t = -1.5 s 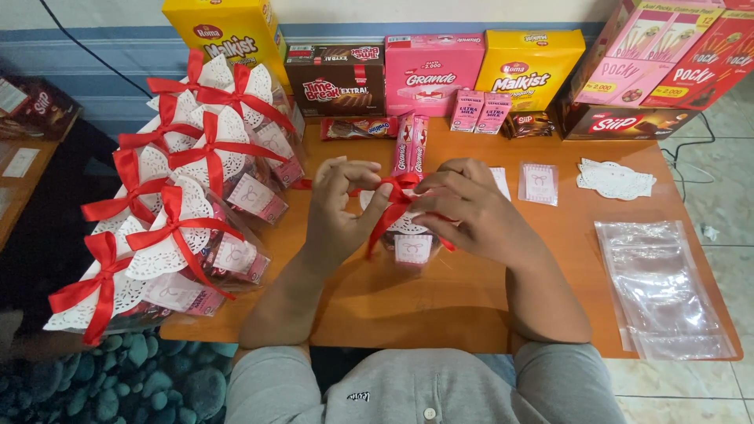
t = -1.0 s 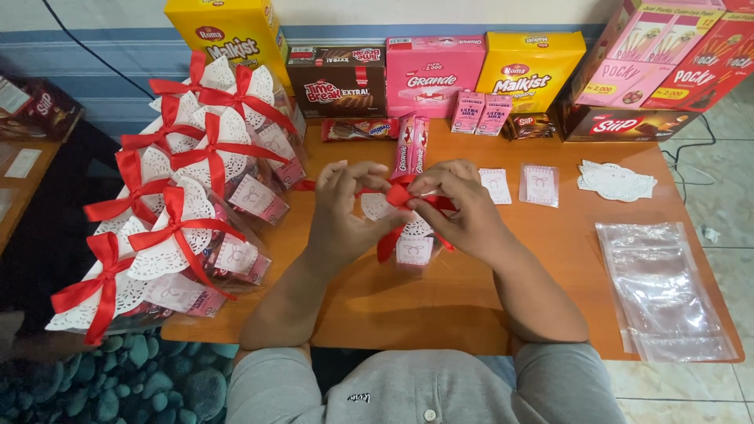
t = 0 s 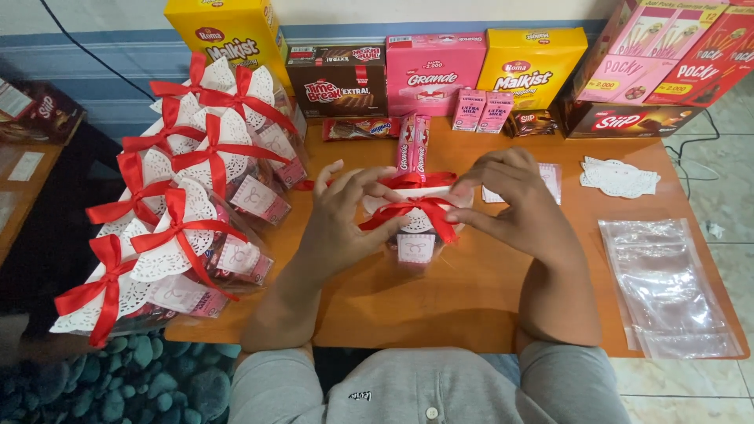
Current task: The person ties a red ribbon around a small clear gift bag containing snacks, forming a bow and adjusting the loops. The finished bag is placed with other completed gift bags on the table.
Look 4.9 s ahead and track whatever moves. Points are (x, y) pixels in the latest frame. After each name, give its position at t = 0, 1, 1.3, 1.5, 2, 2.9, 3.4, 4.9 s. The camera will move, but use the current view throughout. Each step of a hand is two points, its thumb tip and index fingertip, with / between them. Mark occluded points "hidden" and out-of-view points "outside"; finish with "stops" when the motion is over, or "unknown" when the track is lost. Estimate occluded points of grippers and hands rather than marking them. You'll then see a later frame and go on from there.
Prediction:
left hand: (406, 222)/(396, 177) (426, 212)/(418, 194) (424, 206)/(420, 195) (421, 204)/(419, 197) (425, 211)/(415, 196) (397, 204)/(383, 202) (389, 186)/(381, 176) (369, 190)/(365, 177)
right hand: (447, 211)/(458, 192) (448, 190)/(445, 180) (457, 185)/(454, 172) (460, 186)/(454, 172) (456, 182)/(458, 168) (429, 210)/(451, 204) (434, 205)/(446, 209) (463, 178)/(463, 184)

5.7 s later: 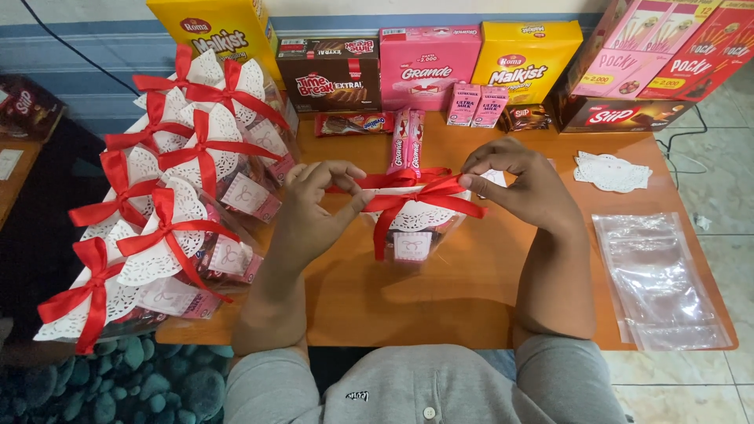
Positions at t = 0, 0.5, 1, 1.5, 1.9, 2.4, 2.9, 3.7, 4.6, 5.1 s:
clear snack gift bag with white doily: (412, 226) (412, 225) (415, 226) (415, 225) (415, 225) (416, 224) (415, 225) (408, 223) (409, 215) (404, 201)
red satin ribbon: (415, 197) (414, 197) (415, 199) (419, 194) (421, 195) (425, 199) (443, 218) (409, 219) (405, 196) (405, 196)
left hand: (369, 195)/(360, 181) (373, 196)/(364, 181) (414, 223)/(405, 193) (413, 200)/(416, 193) (412, 202)/(413, 196) (413, 200)/(410, 197) (413, 202)/(411, 199) (365, 251)/(355, 248) (375, 183)/(369, 198) (373, 174)/(360, 142)
right hand: (461, 182)/(466, 185) (462, 193)/(476, 181) (451, 204)/(454, 198) (455, 211)/(451, 204) (486, 215)/(486, 208) (538, 248)/(538, 253) (598, 316)/(588, 297) (439, 207)/(438, 184) (453, 178)/(453, 171) (453, 161)/(454, 139)

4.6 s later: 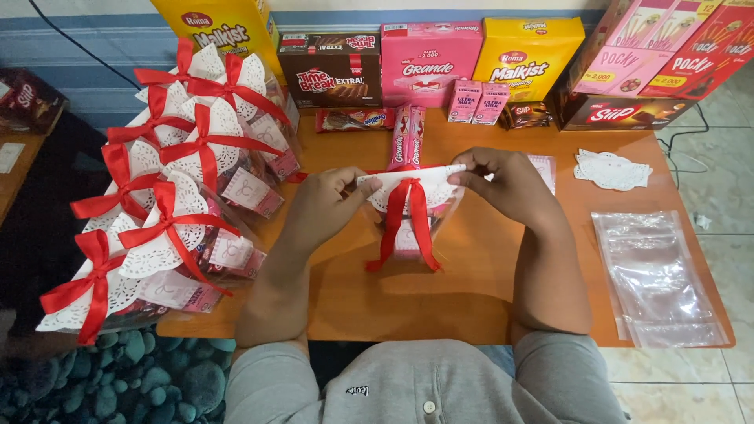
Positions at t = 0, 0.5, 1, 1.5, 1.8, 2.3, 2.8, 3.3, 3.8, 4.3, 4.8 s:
red satin ribbon: (409, 200) (409, 200) (406, 183) (406, 173) (406, 175) (410, 183) (411, 176) (404, 167) (412, 164) (407, 165) (407, 169)
left hand: (375, 180)/(369, 195) (374, 171)/(361, 139) (397, 184)/(385, 185) (384, 184)/(381, 185) (385, 209)/(383, 189) (400, 204)/(396, 202) (396, 181)/(395, 179) (389, 172)/(389, 169) (396, 178)/(396, 161) (396, 176)/(395, 153) (398, 175)/(398, 154)
right hand: (454, 176)/(453, 169) (453, 158)/(455, 136) (419, 185)/(423, 183) (438, 175)/(440, 172) (436, 188)/(437, 176) (443, 194)/(446, 197) (442, 174)/(437, 173) (430, 168)/(424, 161) (428, 175)/(423, 158) (425, 174)/(407, 167) (426, 181)/(405, 175)

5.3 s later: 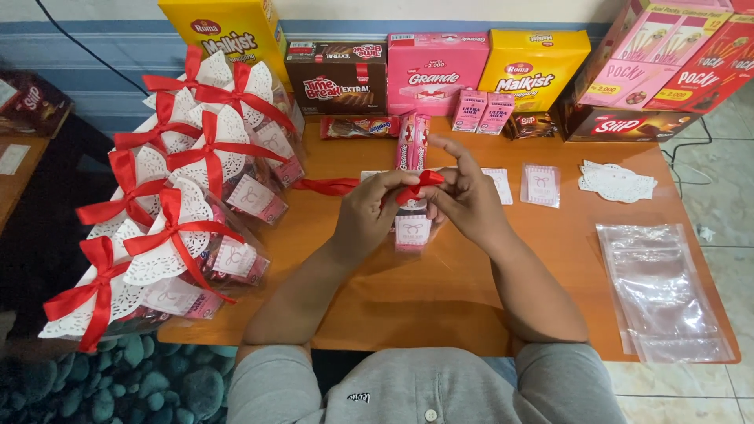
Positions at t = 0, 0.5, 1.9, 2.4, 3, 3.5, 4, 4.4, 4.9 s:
red satin ribbon: (419, 184) (417, 188) (421, 185) (419, 183) (422, 180) (426, 176) (427, 176) (416, 190) (403, 188)
left hand: (407, 188)/(414, 177) (412, 209)/(415, 180) (409, 194)/(409, 195) (411, 190)/(414, 194) (397, 188)/(399, 194) (380, 192)/(384, 192) (383, 193)/(389, 194) (387, 194)/(395, 205) (391, 185)/(389, 175)
right hand: (414, 192)/(428, 142) (421, 184)/(424, 171) (424, 188)/(427, 173) (426, 186)/(418, 174) (440, 174)/(451, 157) (457, 170)/(459, 157) (449, 163)/(450, 151) (417, 191)/(413, 175) (414, 190)/(413, 185)

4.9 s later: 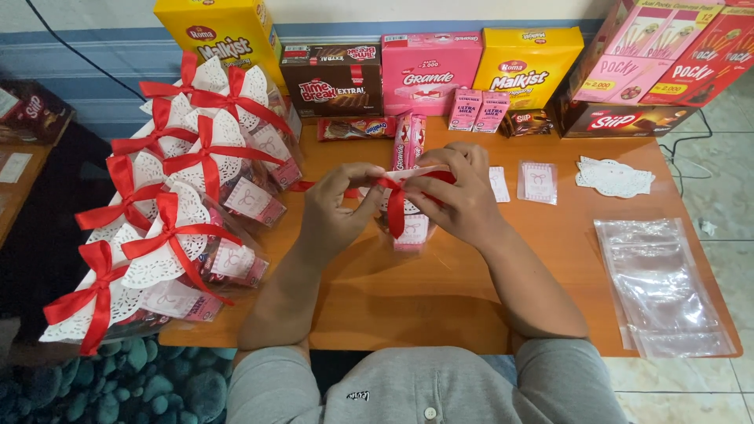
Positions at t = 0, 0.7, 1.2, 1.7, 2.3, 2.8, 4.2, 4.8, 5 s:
red satin ribbon: (396, 187) (395, 184) (392, 183) (391, 186) (391, 187) (394, 186) (412, 179) stops
left hand: (384, 185)/(381, 175) (371, 181)/(368, 160) (374, 187)/(365, 153) (376, 183)/(367, 155) (378, 185)/(357, 155) (379, 176)/(349, 151) (401, 192)/(426, 185) (416, 210)/(424, 190) (393, 206)/(374, 156)
right hand: (407, 189)/(406, 184) (405, 190)/(402, 190) (406, 180)/(405, 176) (397, 186)/(400, 181) (399, 187)/(401, 183) (401, 187)/(404, 184) (448, 170)/(453, 135) (452, 151)/(467, 117) (463, 150)/(477, 115)

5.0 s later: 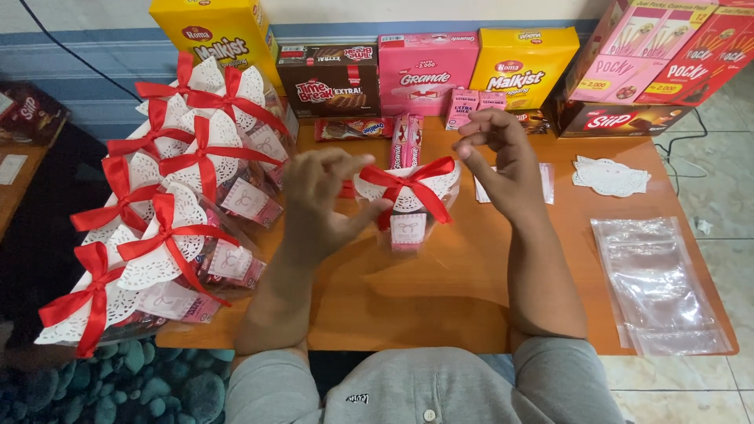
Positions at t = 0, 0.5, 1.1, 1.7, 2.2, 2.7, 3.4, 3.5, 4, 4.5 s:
clear snack gift bag with white doily: (408, 210) (408, 209) (408, 209) (408, 210) (409, 208) (366, 198) (271, 194) (266, 195) (256, 192) (260, 186)
red satin ribbon: (406, 181) (406, 178) (406, 178) (404, 182) (405, 176) (361, 177) (256, 169) (250, 170) (232, 169) (234, 167)
left hand: (391, 206)/(372, 156) (367, 169)/(363, 166) (367, 170)/(369, 163) (293, 151)/(296, 126) (396, 261)/(365, 207) (365, 233)/(344, 214) (299, 221)/(265, 222) (294, 220)/(258, 220) (297, 223)/(251, 224) (364, 250)/(339, 224)
right hand: (461, 150)/(474, 115) (450, 161)/(457, 150) (443, 161)/(438, 161) (521, 117)/(507, 99) (438, 242)/(440, 215) (388, 226)/(393, 206) (307, 204)/(306, 173) (303, 205)/(301, 173) (301, 205)/(297, 176) (390, 188)/(388, 163)

